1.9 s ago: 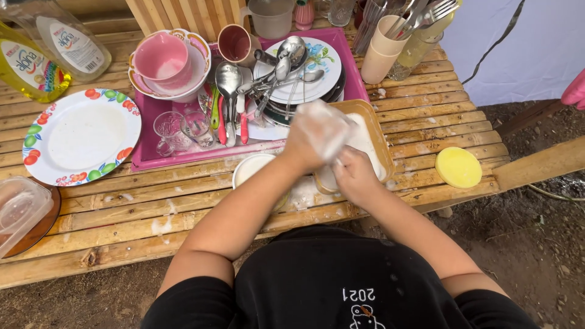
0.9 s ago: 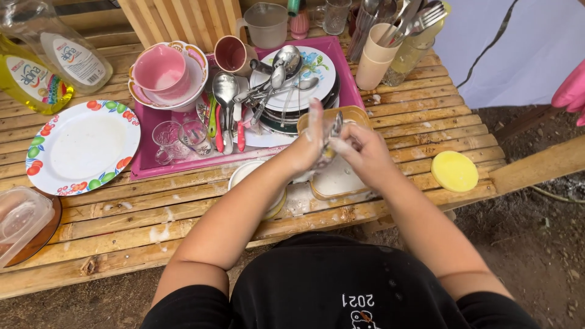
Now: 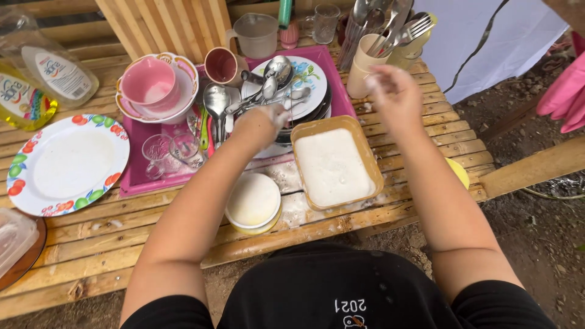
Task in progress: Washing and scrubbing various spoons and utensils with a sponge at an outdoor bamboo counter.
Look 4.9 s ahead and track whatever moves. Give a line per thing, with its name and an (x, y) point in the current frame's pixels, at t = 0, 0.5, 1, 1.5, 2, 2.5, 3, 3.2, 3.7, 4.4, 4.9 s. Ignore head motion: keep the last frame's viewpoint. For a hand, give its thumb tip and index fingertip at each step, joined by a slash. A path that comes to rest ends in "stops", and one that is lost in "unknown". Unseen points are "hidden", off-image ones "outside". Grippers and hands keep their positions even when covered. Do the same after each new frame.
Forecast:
yellow and green sponge: hidden hidden (218, 170) (208, 178) (336, 147) (333, 148) (326, 120) (321, 134) (311, 136) (312, 133) (293, 124)
metal utensil: (279, 102) (271, 92) hidden hidden hidden hidden hidden hidden hidden hidden hidden
metal fork: hidden (411, 29) (405, 19) (436, 12) (385, 151) (403, 165) (349, 176) (341, 178) (325, 165) (326, 152) (327, 157)
left hand: (293, 116)/(288, 123) (261, 128)/(265, 76) (214, 185)/(206, 138) (205, 186)/(200, 150) (336, 168)/(344, 142) (330, 159)/(334, 157) (329, 141)/(325, 131) (318, 148)/(314, 136) (306, 145)/(302, 137) (309, 144)/(301, 139) (304, 139)/(296, 136)
right hand: (363, 83)/(367, 72) (400, 36)/(402, 44) (404, 16)/(404, 24) outside (385, 149)/(378, 162) (391, 157)/(376, 156) (340, 158)/(331, 143) (331, 165)/(319, 150) (323, 161)/(308, 149) (331, 162)/(325, 152) (331, 168)/(326, 155)

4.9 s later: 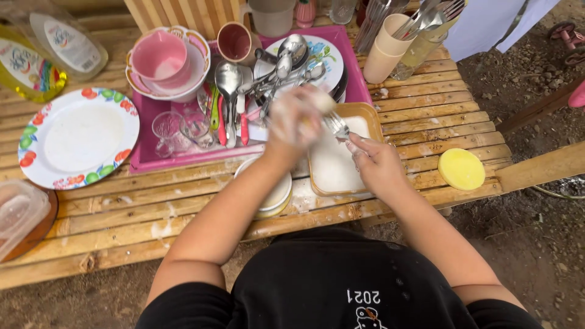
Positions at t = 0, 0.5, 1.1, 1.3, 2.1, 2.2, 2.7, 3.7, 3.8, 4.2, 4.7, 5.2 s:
yellow and green sponge: (315, 102) (335, 123) (324, 115) (337, 111) (306, 92) hidden hidden (249, 144) (317, 127) (344, 105) (352, 138) (358, 147)
metal fork: (347, 140) (348, 148) (328, 129) (353, 102) (295, 84) (288, 68) hidden hidden hidden hidden hidden hidden
metal fork: hidden hidden hidden hidden hidden hidden (445, 9) (395, 68) (390, 75) (364, 105) (393, 130) (384, 127)
left hand: (326, 119)/(318, 115) (336, 117)/(330, 100) (334, 99)/(345, 100) (345, 93)/(352, 90) (321, 90)/(320, 94) (301, 79)/(296, 79) (276, 78)/(269, 49) (272, 138)/(266, 107) (334, 136)/(335, 93) (372, 110)/(374, 111) (357, 158)/(347, 126) (355, 161)/(353, 146)
right hand: (350, 152)/(346, 138) (352, 152)/(344, 144) (355, 117)/(362, 96) (345, 89)/(335, 82) (390, 73)/(372, 67) (385, 87)/(379, 76) (464, 12)/outside (410, 28)/(424, 28) (371, 84)/(378, 77) (375, 137)/(370, 101) (397, 139)/(387, 124) (389, 139)/(377, 127)

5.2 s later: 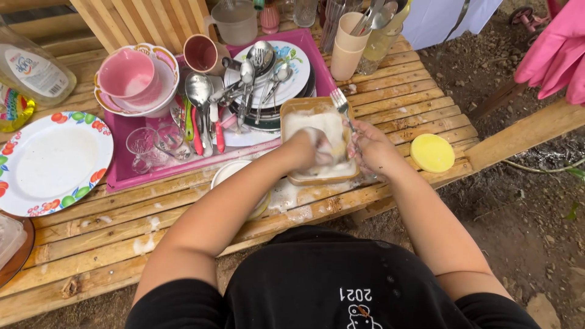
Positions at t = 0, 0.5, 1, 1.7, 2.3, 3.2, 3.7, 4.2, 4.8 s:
yellow and green sponge: (329, 146) (317, 113) (307, 109) (293, 98) (291, 114) (304, 121) (288, 107) (258, 75) (278, 90)
metal fork: (350, 123) (322, 141) (317, 141) (309, 128) (293, 104) (315, 121) (292, 97) (275, 80) (277, 85)
metal spoon: hidden hidden hidden hidden hidden hidden hidden (383, 23) (314, 73)
left hand: (328, 160)/(324, 146) (307, 122)/(305, 108) (298, 119)/(296, 108) (293, 116)/(288, 104) (281, 105)/(288, 101) (321, 130)/(316, 143) (292, 112)/(296, 109) (259, 84)/(249, 72) (286, 98)/(290, 64)
right hand: (356, 134)/(343, 124) (324, 147)/(314, 131) (321, 147)/(309, 136) (318, 142)/(315, 133) (314, 135)/(311, 122) (328, 88)/(320, 92) (350, 61)/(345, 56) (385, 21)/(393, 32) (325, 58)/(329, 58)

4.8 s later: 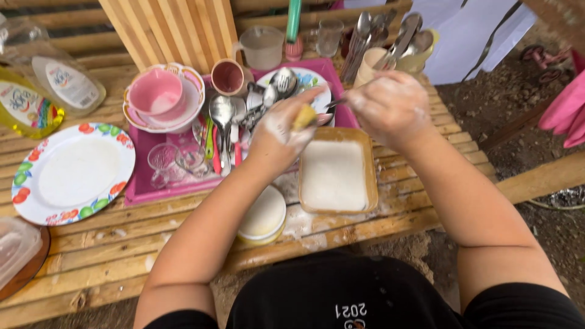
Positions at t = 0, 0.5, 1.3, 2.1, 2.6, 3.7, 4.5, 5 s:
yellow and green sponge: (304, 116) (331, 163) (333, 136) (274, 125) (294, 146) (301, 141) (311, 163) (307, 154)
metal spoon: (340, 101) (372, 156) (349, 158) (297, 164) (308, 167) (322, 177) (318, 182) (320, 172)
left hand: (311, 125)/(319, 93) (341, 167)/(329, 127) (325, 151)/(330, 136) (279, 147)/(277, 137) (288, 151)/(289, 142) (305, 163)/(306, 151) (318, 167)/(310, 151) (319, 151)/(319, 149)
right hand: (353, 89)/(356, 89) (372, 161)/(361, 148) (348, 168)/(339, 145) (301, 173)/(289, 161) (310, 178)/(298, 163) (326, 188)/(317, 164) (316, 186)/(317, 182) (322, 183)/(318, 175)

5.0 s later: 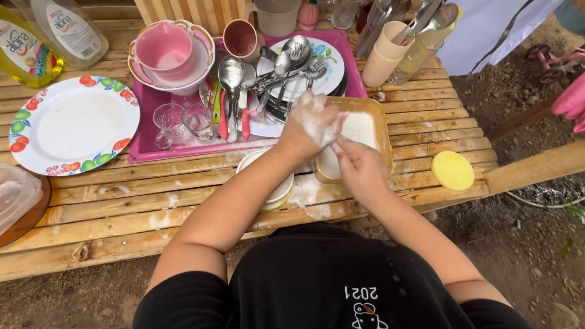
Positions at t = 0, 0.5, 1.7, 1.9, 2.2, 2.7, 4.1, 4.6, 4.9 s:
yellow and green sponge: (329, 119) (319, 99) (314, 108) (308, 103) (298, 95) (314, 106) (308, 122) (310, 119) (317, 132)
metal spoon: (336, 142) (327, 144) (325, 157) (322, 147) (333, 148) (322, 153) (323, 152) (326, 157) (330, 138)
left hand: (344, 115)/(341, 115) (315, 83)/(322, 95) (344, 142)/(355, 105) (326, 103)/(331, 103) (288, 77)/(300, 76) (321, 92)/(323, 116) (313, 129)/(315, 107) (303, 121)/(310, 101) (312, 115)/(322, 110)
right hand: (338, 153)/(334, 145) (335, 156)/(333, 142) (327, 158)/(317, 153) (328, 159)/(325, 147) (338, 145)/(343, 168) (324, 160)/(329, 179) (327, 155)/(334, 179) (327, 164)/(339, 186) (335, 147)/(339, 182)

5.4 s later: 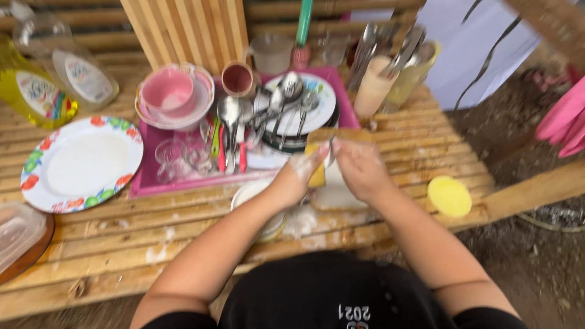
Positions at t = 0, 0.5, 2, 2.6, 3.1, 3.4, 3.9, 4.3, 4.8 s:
yellow and green sponge: (316, 164) (300, 150) (335, 177) (347, 166) (271, 195) (266, 191) (311, 152) (315, 131) (315, 125)
metal spoon: (330, 154) (338, 122) hidden hidden hidden hidden hidden hidden hidden
long metal spoon: hidden hidden (515, 136) (423, 226) (388, 211) (347, 194) (334, 190) (337, 185) (340, 179)
left hand: (322, 150)/(329, 169) (306, 145)/(308, 151) (319, 178)/(337, 165) (346, 169)/(352, 163) (258, 195)/(265, 190) (257, 194)/(262, 188) (304, 169)/(307, 154) (314, 150)/(314, 135) (315, 141)/(316, 130)
right hand: (338, 145)/(335, 154) (380, 89)/(365, 109) (514, 143)/(494, 138) (424, 220)/(414, 202) (388, 212)/(374, 191) (348, 198)/(337, 173) (328, 186)/(319, 165) (335, 183)/(324, 162) (338, 181)/(329, 158)

